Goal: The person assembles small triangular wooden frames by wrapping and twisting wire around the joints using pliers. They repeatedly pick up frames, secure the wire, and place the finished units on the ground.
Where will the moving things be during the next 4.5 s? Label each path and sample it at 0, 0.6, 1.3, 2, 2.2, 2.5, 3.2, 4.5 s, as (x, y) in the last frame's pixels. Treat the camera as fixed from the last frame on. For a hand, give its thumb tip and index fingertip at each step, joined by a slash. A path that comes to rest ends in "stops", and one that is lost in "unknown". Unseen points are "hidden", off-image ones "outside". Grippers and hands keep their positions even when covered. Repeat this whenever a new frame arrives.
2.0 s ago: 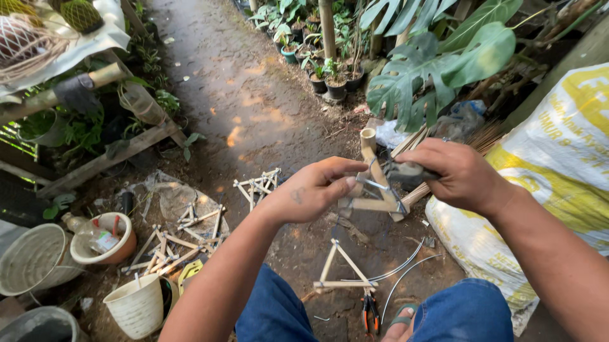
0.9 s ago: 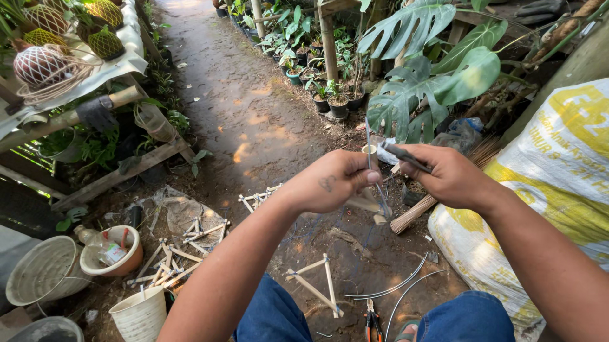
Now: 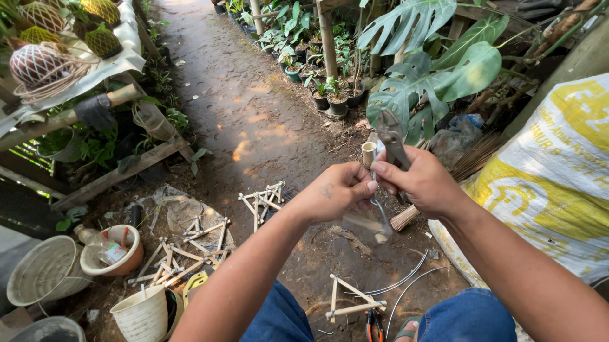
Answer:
grey metal pliers: (393, 143) (536, 25) (604, 154) (605, 163) (574, 158) (517, 186) (439, 38) (375, 110)
small wooden triangle with wire hook: (371, 215) (319, 148) (319, 148) (292, 136) (281, 120) (340, 136) (401, 130) (410, 195)
large wooden triangle with blue strings: (350, 298) (335, 188) (335, 188) (335, 188) (335, 188) (379, 257) (346, 270) (341, 286)
left hand: (377, 184)/(371, 189) (290, 165)/(291, 160) (310, 165)/(302, 139) (287, 149)/(289, 146) (277, 118)/(278, 113) (317, 79)/(328, 89) (388, 41)/(376, 73) (383, 164)/(386, 150)
right hand: (376, 164)/(374, 168) (509, 45)/(500, 54) (565, 173)/(549, 178) (575, 185)/(542, 188) (551, 181)/(528, 178) (498, 196)/(486, 196) (407, 94)/(417, 79) (377, 143)/(386, 143)

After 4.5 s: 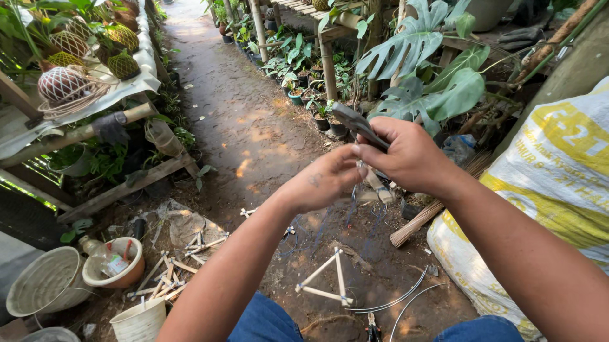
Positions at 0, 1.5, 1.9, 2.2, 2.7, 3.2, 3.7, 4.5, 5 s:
grey metal pliers: (357, 124) (385, 174) (391, 178) (395, 183) (393, 182) (391, 184) (390, 192) (398, 188) (361, 156)
small wooden triangle with wire hook: (373, 182) (368, 202) (372, 205) (377, 213) (376, 216) (368, 206) (373, 217) (371, 221) (369, 212)
large wooden triangle with blue strings: (328, 279) (326, 271) (338, 305) (350, 334) (338, 298) (332, 283) (339, 322) (335, 281) (338, 308)
left hand: (365, 171)/(369, 160) (367, 183)/(367, 178) (372, 190)/(368, 181) (378, 195)/(373, 189) (377, 212)/(380, 195) (372, 203)/(364, 178) (373, 210)/(368, 188) (374, 214)/(372, 187) (374, 214)/(366, 191)
right hand: (359, 152)/(367, 152) (406, 188)/(390, 162) (408, 186)/(392, 171) (405, 195)/(394, 178) (414, 187)/(388, 166) (413, 194)/(389, 163) (411, 200)/(390, 183) (420, 196)/(390, 165) (362, 174)/(365, 174)

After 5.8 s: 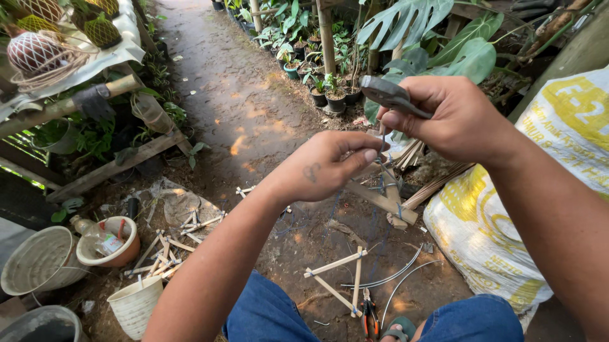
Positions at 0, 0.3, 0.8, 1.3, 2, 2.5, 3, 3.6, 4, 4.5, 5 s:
grey metal pliers: (390, 96) (392, 80) (471, 40) (417, 104) (376, 160) (368, 169) (369, 168) (367, 181) (372, 185) stops
small wooden triangle with wire hook: (383, 195) (388, 190) (376, 166) (367, 169) (352, 183) (357, 190) (356, 183) (339, 192) (334, 190) (327, 198) (320, 207)
large wooden triangle with blue strings: (343, 279) (332, 279) (347, 306) (350, 281) (322, 274) (331, 295) (324, 279) (312, 290) (326, 303) (325, 276) (313, 283)
left hand: (374, 157)/(386, 145) (389, 150)/(394, 147) (374, 127)/(370, 135) (352, 139)/(363, 134) (344, 171)/(341, 157) (349, 179)/(344, 165) (352, 182)/(347, 169) (352, 185)/(350, 191) stops
right hand: (388, 121)/(386, 119) (394, 110)/(387, 104) (445, 68)/(429, 68) (414, 125)/(406, 123) (400, 176)/(385, 145) (392, 182)/(374, 155) (392, 181)/(376, 158) (384, 190)/(371, 178) (383, 195)/(372, 182) (387, 197)/(365, 166) (386, 199)/(366, 169)

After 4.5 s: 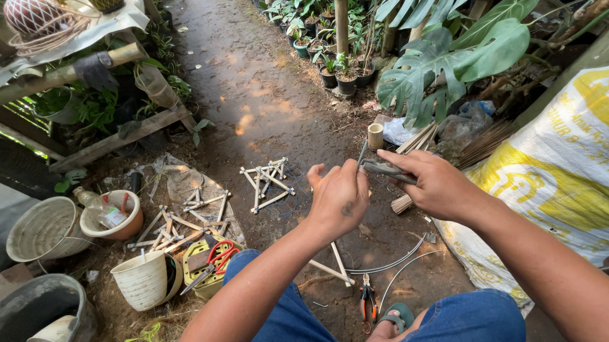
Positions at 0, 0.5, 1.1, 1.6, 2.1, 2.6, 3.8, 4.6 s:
grey metal pliers: (386, 169) (384, 172) (394, 171) (389, 169) (388, 180) (390, 186) (394, 187) (412, 187)
small wooden triangle with wire hook: (337, 183) (329, 192) (358, 223) (361, 224) (363, 226) (364, 233) (366, 239) (374, 220)
large wooden triangle with blue strings: (331, 264) (319, 270) (335, 275) (321, 271) (323, 269) (334, 294) (332, 289) (333, 299)
left hand: (364, 172)/(359, 176) (366, 176)/(359, 180) (369, 203)/(355, 202) (366, 184)/(355, 195) (370, 185)/(361, 199) (373, 200)/(361, 209) (378, 197)/(364, 210) (359, 209)/(365, 200)
right hand: (401, 185)/(380, 151) (399, 187)/(380, 155) (407, 183)/(401, 176) (407, 180)/(397, 170) (402, 191)/(384, 171) (397, 199)/(390, 193) (398, 193)/(387, 181) (419, 202)/(410, 189)

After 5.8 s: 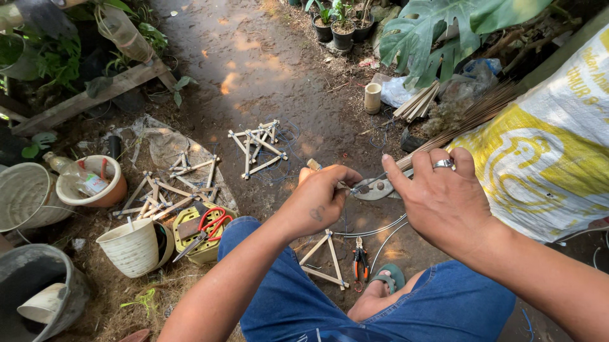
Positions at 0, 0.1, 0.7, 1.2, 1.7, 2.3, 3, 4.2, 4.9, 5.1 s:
grey metal pliers: (378, 188) (378, 188) (376, 189) (374, 189) (374, 180) (407, 139) (443, 103) (414, 233) (448, 133) (447, 138)
small wooden triangle with wire hook: (328, 178) (327, 177) (324, 181) (325, 183) (325, 175) (363, 183) (389, 161) (378, 89) (376, 144) (372, 161)
large wooden triangle with blue strings: (324, 260) (325, 260) (323, 264) (325, 263) (329, 258) (341, 259) (353, 246) (351, 227) (352, 259) (357, 272)
left hand: (341, 192)/(357, 180) (341, 192)/(357, 180) (368, 208)/(356, 183) (369, 206)/(358, 190) (342, 188)/(355, 173) (355, 165)/(369, 152) (403, 131)/(396, 125) (381, 34)/(373, 45) (388, 112)/(380, 111) (385, 122)/(377, 124)
right hand: (413, 187)/(388, 159) (411, 189)/(389, 160) (405, 183)/(406, 178) (403, 182)/(404, 178) (405, 164)/(386, 142) (382, 160)/(369, 150) (419, 117)/(408, 116) (413, 235)/(403, 233) (415, 154)/(420, 138) (409, 159)/(416, 142)

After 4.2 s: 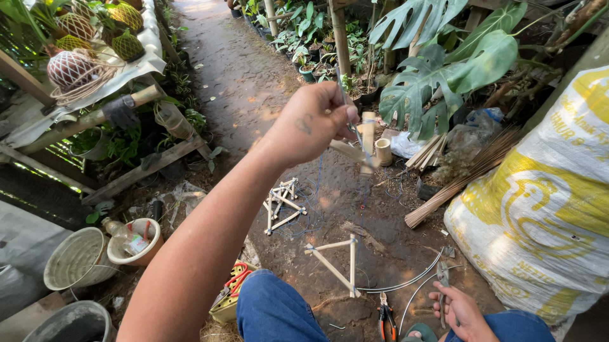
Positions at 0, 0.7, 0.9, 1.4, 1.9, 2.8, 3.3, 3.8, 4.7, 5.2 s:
grey metal pliers: (442, 283) (432, 179) (434, 183) (432, 186) (410, 206) (410, 237) (381, 248) (379, 254) (380, 255) (383, 263)
small wooden triangle with wire hook: (359, 147) (367, 191) (366, 206) (367, 218) (360, 224) (345, 252) (347, 257) (347, 261) (346, 262) (350, 271)
large wooden triangle with blue strings: (338, 261) (349, 296) (357, 310) (345, 303) (332, 275) (336, 299) (343, 295) stops
left hand: (354, 109)/(350, 116) (368, 165)/(363, 164) (368, 173)/(363, 174) (378, 175)/(369, 185) (371, 179)/(370, 197) (334, 232)/(339, 234) (343, 240)/(342, 239) (344, 243)/(346, 242) (343, 244)/(341, 243) (344, 250)/(345, 243)
right hand: (441, 285)/(432, 284) (405, 199)/(409, 184) (403, 203)/(407, 188) (402, 208)/(409, 192) (384, 228)/(387, 213) (405, 256)/(401, 242) (398, 266)/(385, 233) (401, 269)/(384, 239) (407, 267)/(385, 232) (409, 273)/(382, 242)

